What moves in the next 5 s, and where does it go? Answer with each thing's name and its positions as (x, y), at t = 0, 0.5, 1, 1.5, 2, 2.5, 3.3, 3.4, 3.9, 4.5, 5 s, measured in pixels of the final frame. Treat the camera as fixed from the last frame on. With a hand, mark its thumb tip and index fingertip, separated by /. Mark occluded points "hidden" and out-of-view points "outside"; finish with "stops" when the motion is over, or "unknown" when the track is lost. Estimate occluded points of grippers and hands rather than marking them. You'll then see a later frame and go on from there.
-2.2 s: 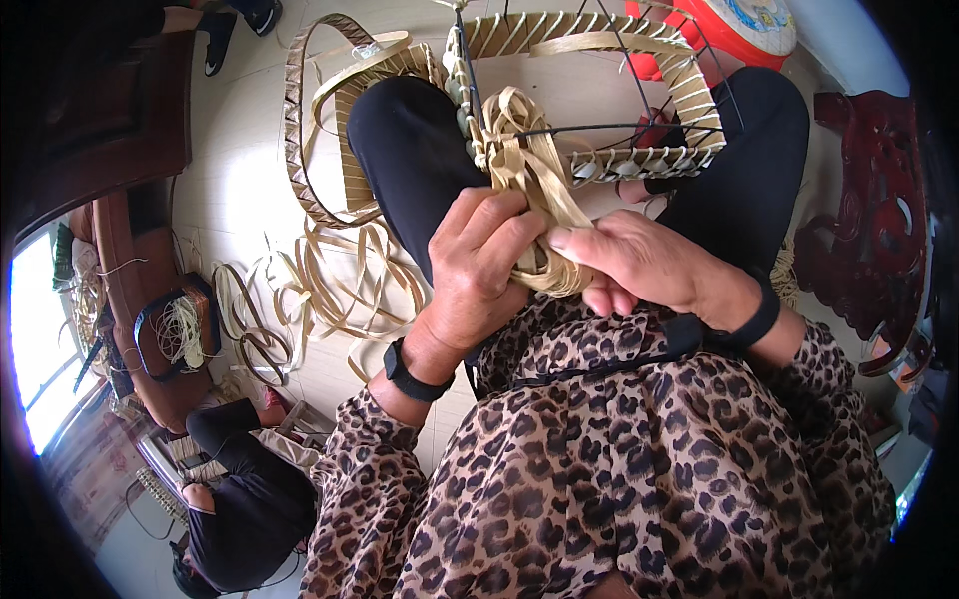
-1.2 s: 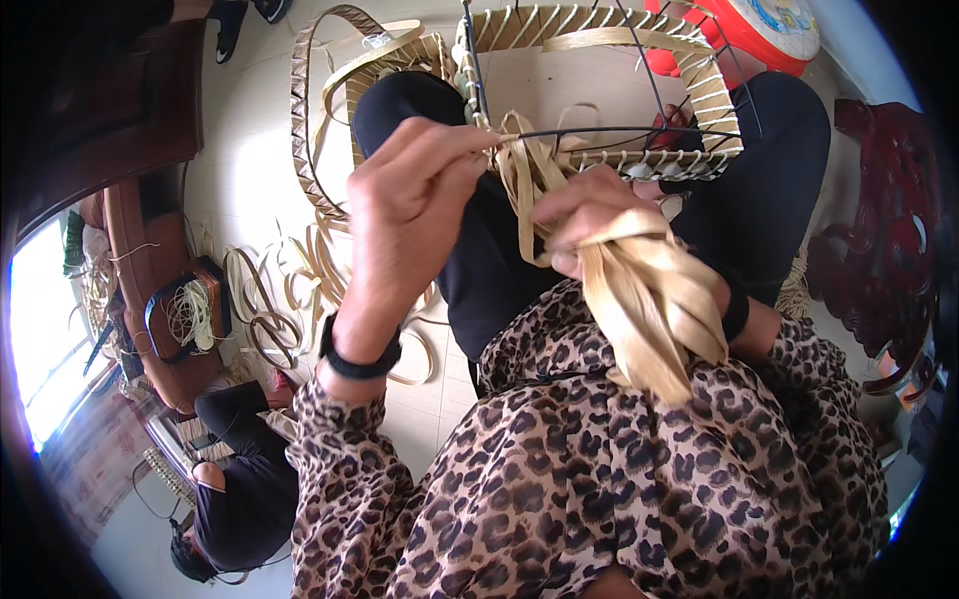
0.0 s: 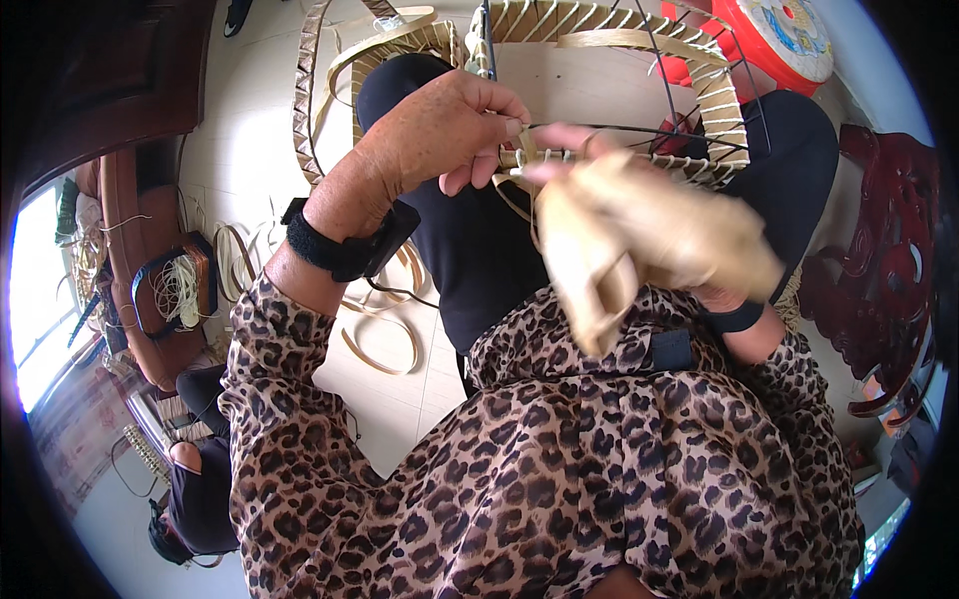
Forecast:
bundle of tan weaving strips: (629, 232) (611, 322) (685, 309) (633, 268) (780, 215) (605, 254) (734, 269) (798, 221) (657, 32) (672, 71) (661, 69)
rectangular wire basket frame: (614, 93) (624, 95) (630, 90) (626, 75) (614, 72) (599, 68) (594, 73) (591, 65) (600, 53) (597, 61) (592, 61)
left hand: (523, 115)/(534, 123) (537, 114)/(549, 124) (522, 114)/(543, 103) (536, 113)/(551, 108) (523, 104)/(543, 96) (502, 106)/(514, 93) (510, 107)/(517, 100) (507, 94)/(514, 86) (503, 83)/(506, 79) (499, 88)/(499, 93) (497, 81)/(516, 56)
right hand: (624, 213)/(577, 150) (593, 261)/(581, 240) (652, 246)/(655, 228) (637, 218)/(631, 185) (691, 218)/(699, 194) (632, 177)/(625, 161) (669, 225)/(653, 210) (680, 164)/(667, 159) outside (622, 20)/(623, 5) (599, 18)/(597, 22)

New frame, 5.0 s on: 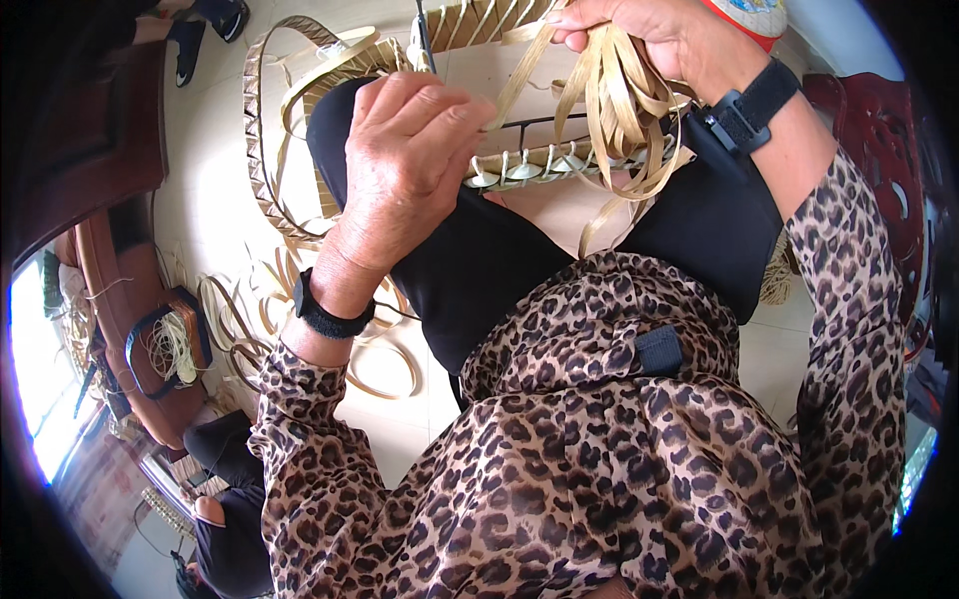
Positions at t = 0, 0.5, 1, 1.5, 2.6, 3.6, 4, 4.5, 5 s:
bundle of tan weaving strips: (622, 90) (645, 86) (467, 47) (475, 62) (498, 98) (513, 127) (514, 132) stops
rectangular wire basket frame: (557, 87) (557, 100) (553, 121) (567, 106) (557, 116) (559, 109) stops
left hand: (478, 119)/(495, 96) (486, 131)/(501, 118) (490, 145)/(496, 138) (492, 139)/(502, 127) (486, 144)/(503, 128) (473, 206)/(468, 175) (497, 193)/(468, 175) (483, 209)/(454, 179) (494, 188)/(476, 175)
right hand: (563, 47)/(561, 51) (588, 10)/(590, 23) (560, 40)/(547, 24) (526, 90)/(539, 91) (537, 87)/(553, 86) (495, 131)/(497, 124) (493, 138)/(490, 129) (484, 140)/(476, 131) (490, 146)/(476, 138)

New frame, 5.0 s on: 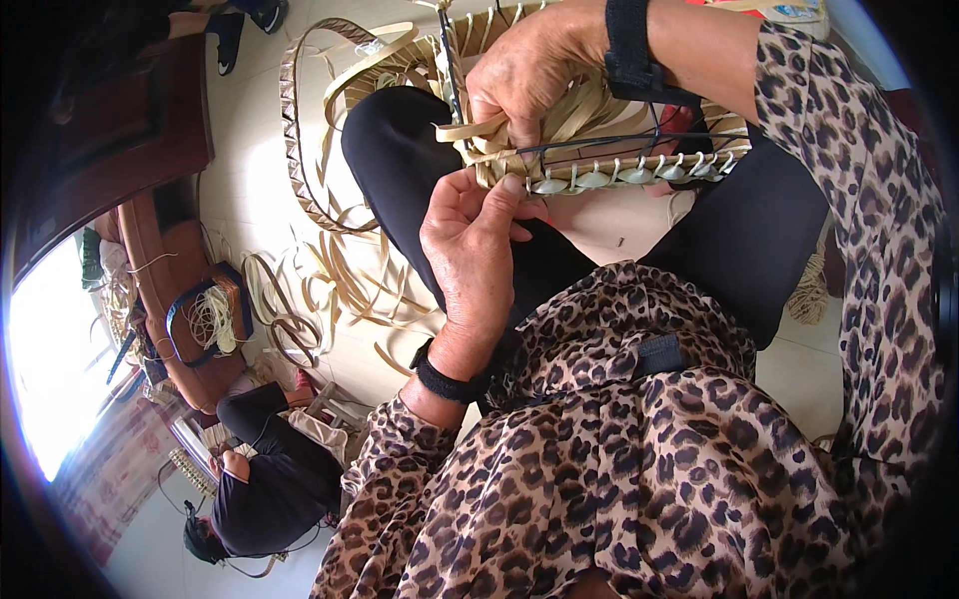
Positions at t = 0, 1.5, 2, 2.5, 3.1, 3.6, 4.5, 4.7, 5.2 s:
bundle of tan weaving strips: (547, 120) (508, 137) (502, 134) (495, 136) (489, 139) (496, 144) (507, 187) (513, 194) (570, 244)
left hand: (527, 171)/(511, 159) (525, 179)/(524, 172) (506, 179)/(515, 185) (540, 210)/(537, 180) (498, 186)/(514, 194) (493, 183)/(509, 209) (485, 222)/(487, 292) (489, 247)/(531, 239) (449, 257)/(466, 211)
right hand: (527, 131)/(513, 123) (536, 107)/(521, 117) (542, 137)/(519, 115) (569, 146)/(569, 136) (562, 131)/(535, 82) (542, 173)/(538, 160) (542, 226)/(523, 151) (545, 232)/(531, 165) (636, 268)/(627, 245)

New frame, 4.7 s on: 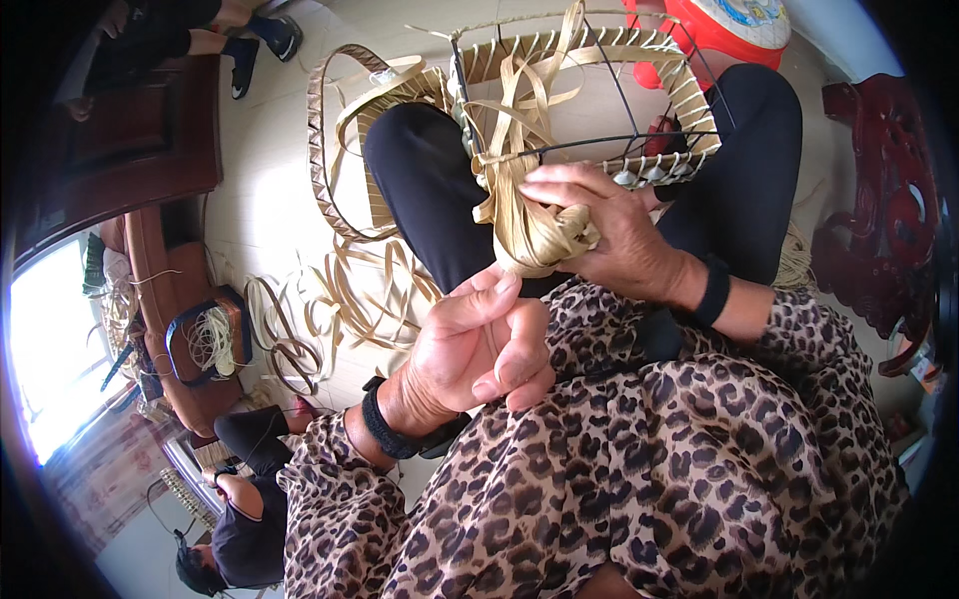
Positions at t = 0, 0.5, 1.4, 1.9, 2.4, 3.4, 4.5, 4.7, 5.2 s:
bundle of tan weaving strips: (527, 210) (582, 257) (710, 282) (721, 300) (709, 284) (732, 299) (777, 293) (761, 303) (683, 287)
rectangular wire basket frame: (584, 102) (584, 102) (586, 107) (596, 111) (589, 115) (597, 110) (597, 110) (605, 107) (609, 105)
left hand: (510, 257)/(551, 248) (466, 271)/(480, 227) (519, 146)/(523, 135) (513, 154)/(516, 147) (503, 160)/(512, 144) (700, 294)/(705, 284) (552, 172)/(559, 140) (518, 141)/(522, 124) (552, 155)/(561, 140)
right hand: (558, 247)/(545, 180) (648, 276)/(637, 256) (759, 280)/(754, 247) (761, 380)/(737, 243) (759, 306)/(744, 246) (749, 303)/(754, 217) (791, 316)/(744, 277) (769, 313)/(735, 264) (695, 292)/(672, 236)

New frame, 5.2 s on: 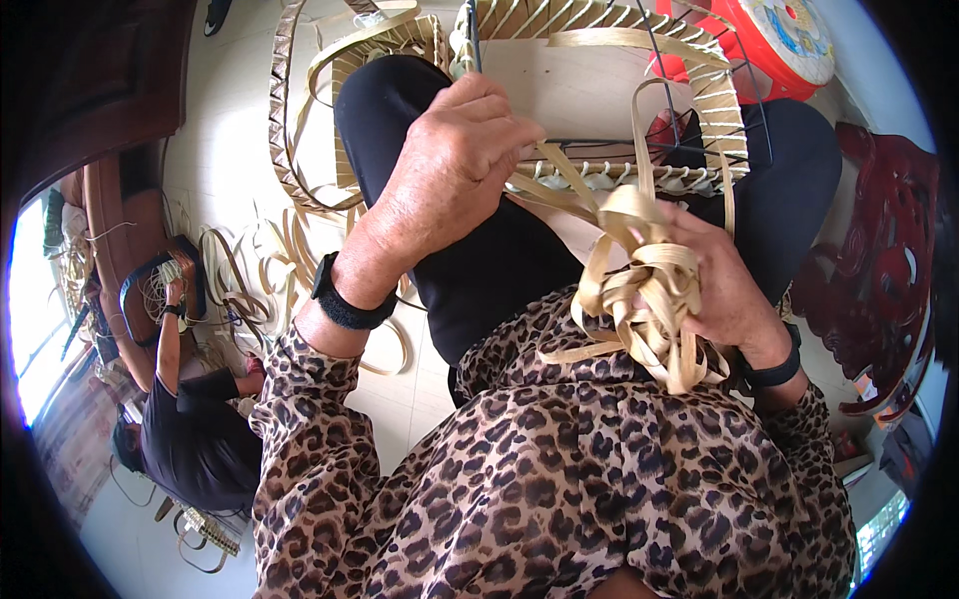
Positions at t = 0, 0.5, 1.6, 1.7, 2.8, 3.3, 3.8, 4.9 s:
bundle of tan weaving strips: (647, 292) (650, 301) (635, 296) (636, 296) (751, 306) (783, 163) (745, 126) (773, 95)
left hand: (531, 136)/(543, 121) (514, 147)/(536, 113) (511, 153)/(522, 132) (510, 152)/(521, 133) (504, 132)/(505, 121) (524, 117)/(523, 105) (516, 125)/(542, 95) (537, 122)/(551, 112)
right hand: (659, 300)/(644, 238) (656, 299)/(654, 260) (652, 295)/(641, 254) (654, 294)/(643, 254) (750, 322)/(716, 259) (733, 109)/(697, 88) (686, 36)/(668, 36) (718, 9)/(697, 16)

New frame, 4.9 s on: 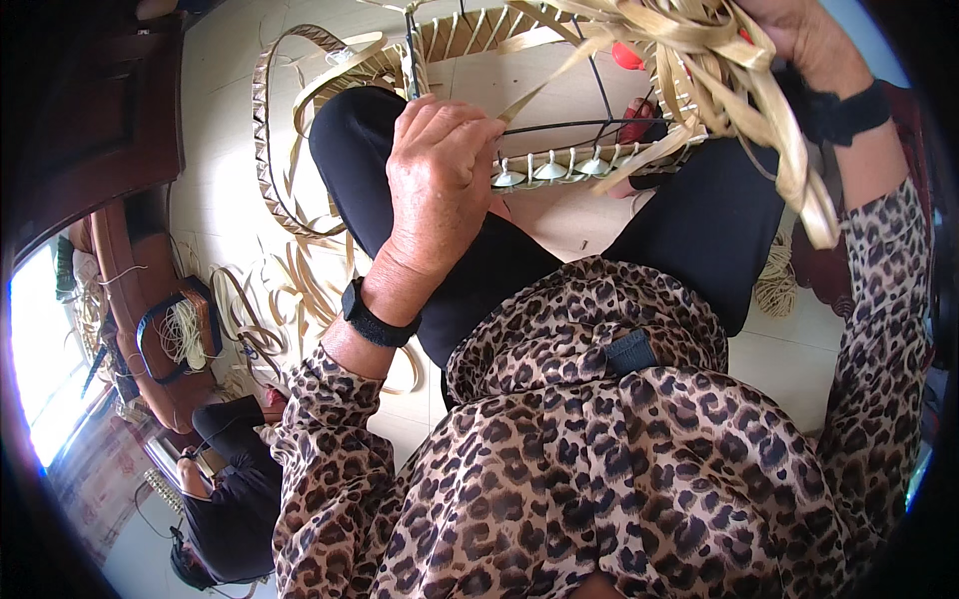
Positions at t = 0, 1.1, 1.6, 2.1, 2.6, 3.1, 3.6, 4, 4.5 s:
bundle of tan weaving strips: (712, 52) (623, 116) (589, 123) (574, 131) (569, 132) (555, 96) (546, 84) (548, 79) (558, 127)
left hand: (496, 131)/(506, 119) (496, 142)/(503, 128) (503, 142)/(506, 133) (501, 133)/(511, 130) (497, 140)/(509, 123) (499, 140)/(504, 129) (515, 127)/(522, 113) (527, 136)/(532, 122) (515, 125)/(530, 118)
right hand: outside (525, 153)/(500, 154) (532, 172)/(514, 181) (541, 160)/(530, 157) (536, 162)/(529, 161) (602, 118)/(620, 115) (527, 163)/(566, 151) (555, 135)/(554, 140) (604, 210)/(611, 225)

